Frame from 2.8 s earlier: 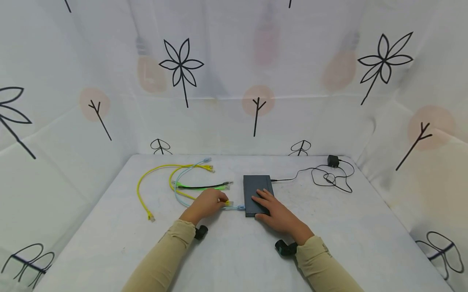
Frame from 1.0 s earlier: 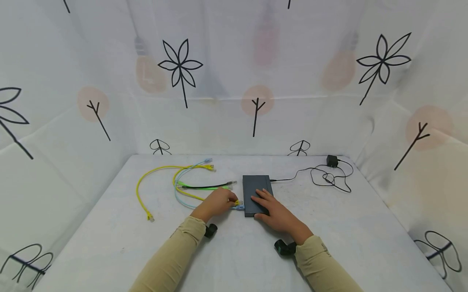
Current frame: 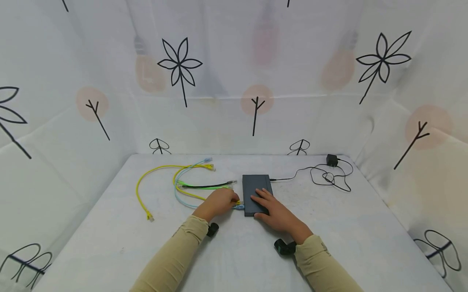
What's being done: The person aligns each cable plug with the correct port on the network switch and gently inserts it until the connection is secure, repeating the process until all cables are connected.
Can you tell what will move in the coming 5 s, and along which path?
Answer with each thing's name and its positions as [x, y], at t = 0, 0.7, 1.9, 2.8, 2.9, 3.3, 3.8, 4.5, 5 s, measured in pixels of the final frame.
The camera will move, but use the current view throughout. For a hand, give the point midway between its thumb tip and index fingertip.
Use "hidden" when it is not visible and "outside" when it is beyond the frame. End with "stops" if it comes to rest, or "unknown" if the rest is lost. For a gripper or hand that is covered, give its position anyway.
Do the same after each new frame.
left hand: [244, 204] [245, 203] [242, 204] [243, 204] [243, 203] [243, 204] [242, 204] [235, 202] [233, 197]

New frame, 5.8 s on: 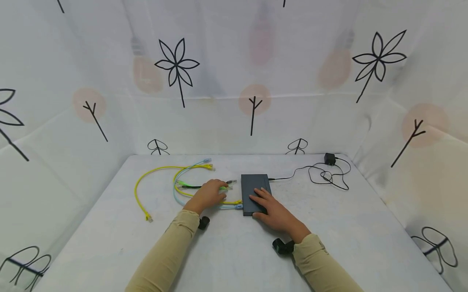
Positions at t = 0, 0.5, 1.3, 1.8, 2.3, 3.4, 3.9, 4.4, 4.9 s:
short green ethernet cable: [197, 188] [204, 188] [204, 188] [205, 188] [207, 187] [201, 166] [210, 182] [208, 189] [210, 193]
left hand: [234, 192] [234, 190] [230, 190] [231, 190] [234, 186] [223, 163] [234, 184] [236, 190] [235, 195]

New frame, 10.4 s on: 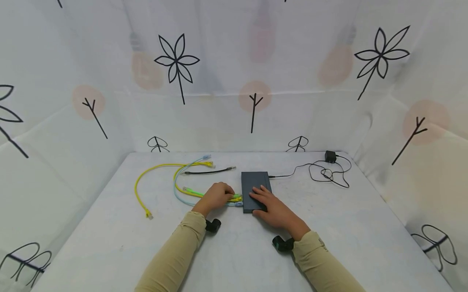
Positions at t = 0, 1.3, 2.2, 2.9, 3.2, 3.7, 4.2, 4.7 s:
left hand: [241, 196] [241, 197] [239, 189] [231, 177] [229, 175] [231, 174] [230, 178] [233, 184]

